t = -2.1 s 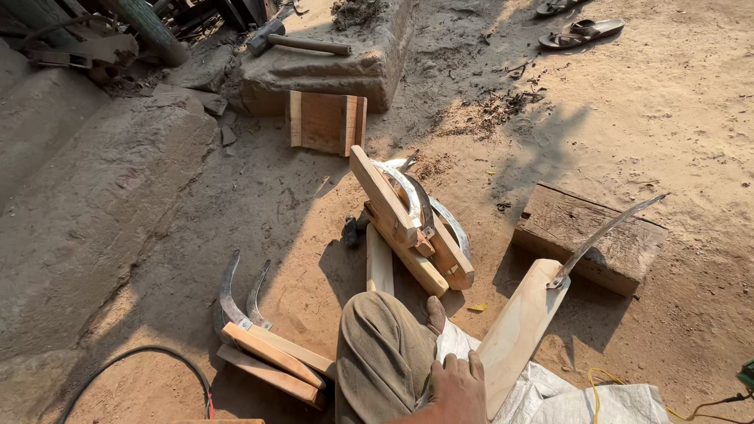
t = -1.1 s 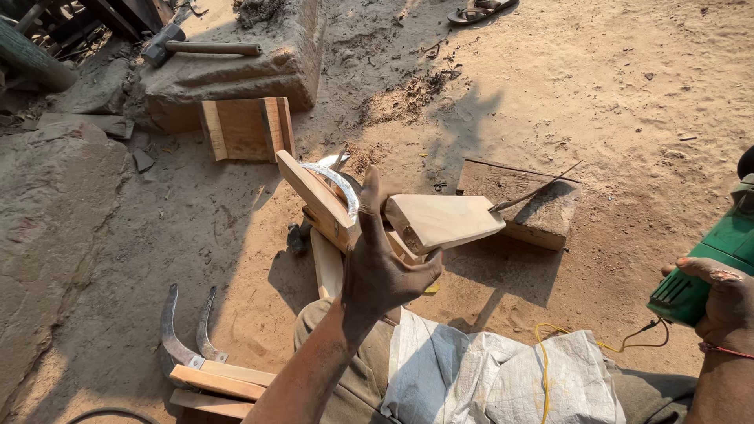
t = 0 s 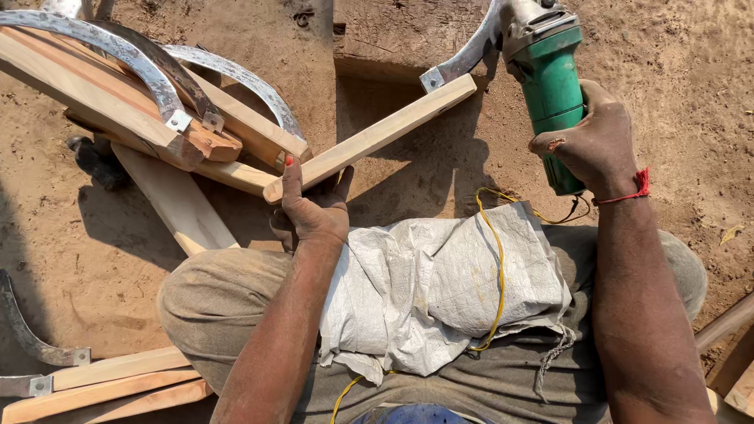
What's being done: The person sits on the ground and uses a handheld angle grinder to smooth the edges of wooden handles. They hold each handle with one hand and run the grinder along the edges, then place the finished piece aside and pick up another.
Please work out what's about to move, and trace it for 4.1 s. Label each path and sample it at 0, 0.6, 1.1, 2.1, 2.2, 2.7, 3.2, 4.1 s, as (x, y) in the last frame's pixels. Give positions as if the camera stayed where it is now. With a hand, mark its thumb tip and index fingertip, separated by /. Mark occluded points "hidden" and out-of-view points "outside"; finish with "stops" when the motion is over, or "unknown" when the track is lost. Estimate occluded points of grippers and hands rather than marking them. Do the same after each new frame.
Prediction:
green angle grinder: (549, 82) (542, 63) (549, 80) (566, 44) (552, 49) (526, 31) (557, 29) (553, 42)
pale wooden handle with curved blade: (371, 138) (371, 126) (367, 119) (369, 114) (368, 113) (362, 112) stops
left hand: (285, 163)/(297, 154) (308, 142)/(314, 146) (305, 137)/(310, 145) (303, 129)/(308, 141) (303, 131)/(310, 141) (296, 124)/(304, 133) (291, 124)/(300, 134) (319, 121)/(323, 130)
right hand: (535, 145)/(558, 95) (539, 125)/(550, 57) (557, 142)/(566, 80) (577, 105)/(579, 39) (575, 108)/(574, 39) (551, 94)/(546, 23) (556, 100)/(569, 38) (540, 106)/(558, 51)

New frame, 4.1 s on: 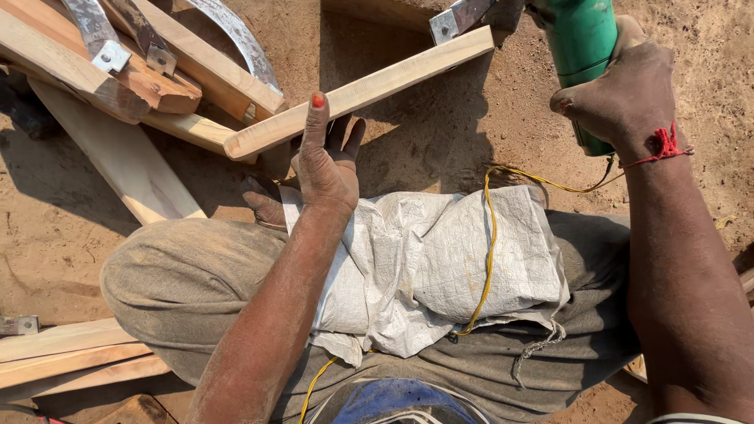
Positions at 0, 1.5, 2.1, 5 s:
green angle grinder: (580, 35) (490, 84) (424, 99) (478, 108)
pale wooden handle with curved blade: (359, 93) outside outside hidden
left hand: (322, 107)/(321, 107) outside outside unknown
right hand: (555, 105)/(583, 46) (475, 159)/(499, 89) (421, 183)/(437, 99) (481, 183)/(500, 120)

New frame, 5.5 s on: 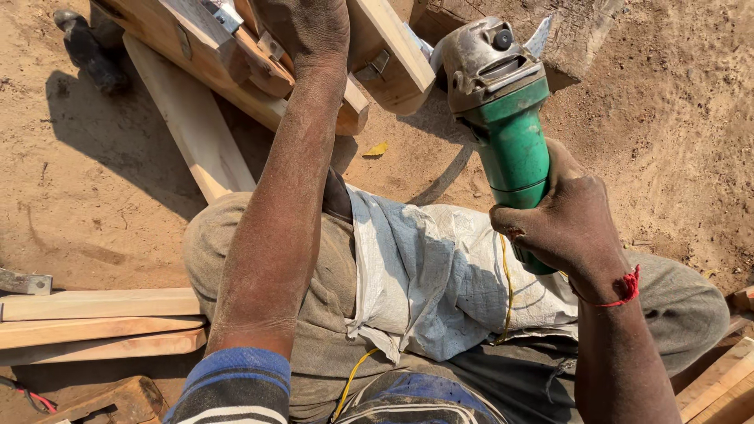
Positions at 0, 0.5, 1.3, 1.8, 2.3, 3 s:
green angle grinder: (509, 139) (515, 139) (587, 92) (508, 141) (521, 148) (499, 143)
pale wooden handle with curved blade: hidden (366, 2) outside outside outside outside
right hand: (506, 216)/(529, 157) (510, 211)/(526, 157) (559, 152)/(589, 112) (502, 206)/(518, 152) (499, 213)/(515, 162) (496, 212)/(513, 164)

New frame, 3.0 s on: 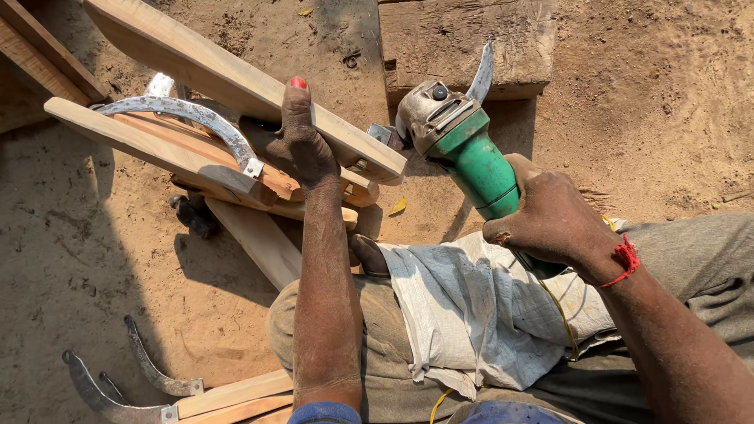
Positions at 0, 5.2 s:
green angle grinder: (476, 168) (509, 148)
right hand: (495, 230)/(501, 180) (509, 213)/(513, 170)

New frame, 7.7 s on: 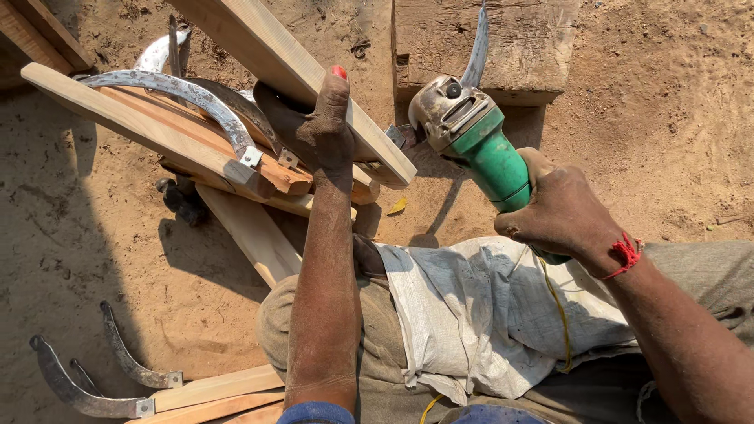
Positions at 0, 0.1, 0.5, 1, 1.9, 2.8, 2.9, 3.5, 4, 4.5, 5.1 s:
green angle grinder: (491, 163) (502, 155) (529, 116) (537, 47) (534, 73) (581, 104) (576, 103) (557, 150) (571, 110) (573, 107) (654, 70)
pale wooden handle with curved blade: (292, 73) (291, 72) (297, 76) (294, 74) (309, 77) (565, 239) (561, 238) (567, 241) (573, 248) (578, 256) (643, 279)
left hand: (336, 77)/(281, 64) (336, 75)/(281, 64) (333, 74)/(280, 64) (335, 80)/(282, 64) (350, 84)/(290, 63) (578, 238)/(581, 226) (576, 240)/(578, 227) (571, 237)/(577, 227) (578, 246)/(580, 233) (585, 253)/(584, 241) (566, 245)/(560, 209)
right hand: (506, 219)/(510, 165) (509, 212)/(516, 158) (536, 176)/(548, 121) (547, 115)/(558, 47) (547, 134)/(559, 73) (600, 162)/(603, 107) (594, 162)/(593, 104) (594, 199)/(569, 138) (586, 175)/(584, 119) (579, 167)/(595, 118) (630, 132)/(652, 99)

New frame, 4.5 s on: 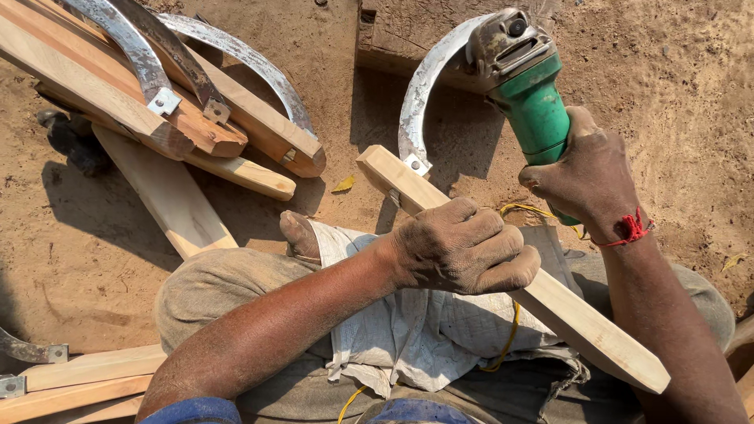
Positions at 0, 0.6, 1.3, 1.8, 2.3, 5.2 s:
green angle grinder: (533, 108) (614, 85) (544, 119) (494, 170) (567, 75) hidden
pale wooden handle with curved blade: (512, 269) (559, 294) (243, 45) (250, 46) (262, 34) (112, 158)
orange-toned wooden handle with curved blade: (73, 397) (73, 397) (73, 397) (73, 397) (73, 397) (110, 360)
left hand: (520, 265)/(521, 254) (504, 261)/(504, 226) (273, 44)/(221, 10) (281, 33)/(228, 10) (316, 59)/(248, 6) (87, 360)/(96, 387)
right hand: (528, 173)/(551, 124) (580, 144)/(606, 114) (538, 183)/(555, 132) (501, 234)/(509, 174) (555, 137)/(575, 101) unknown

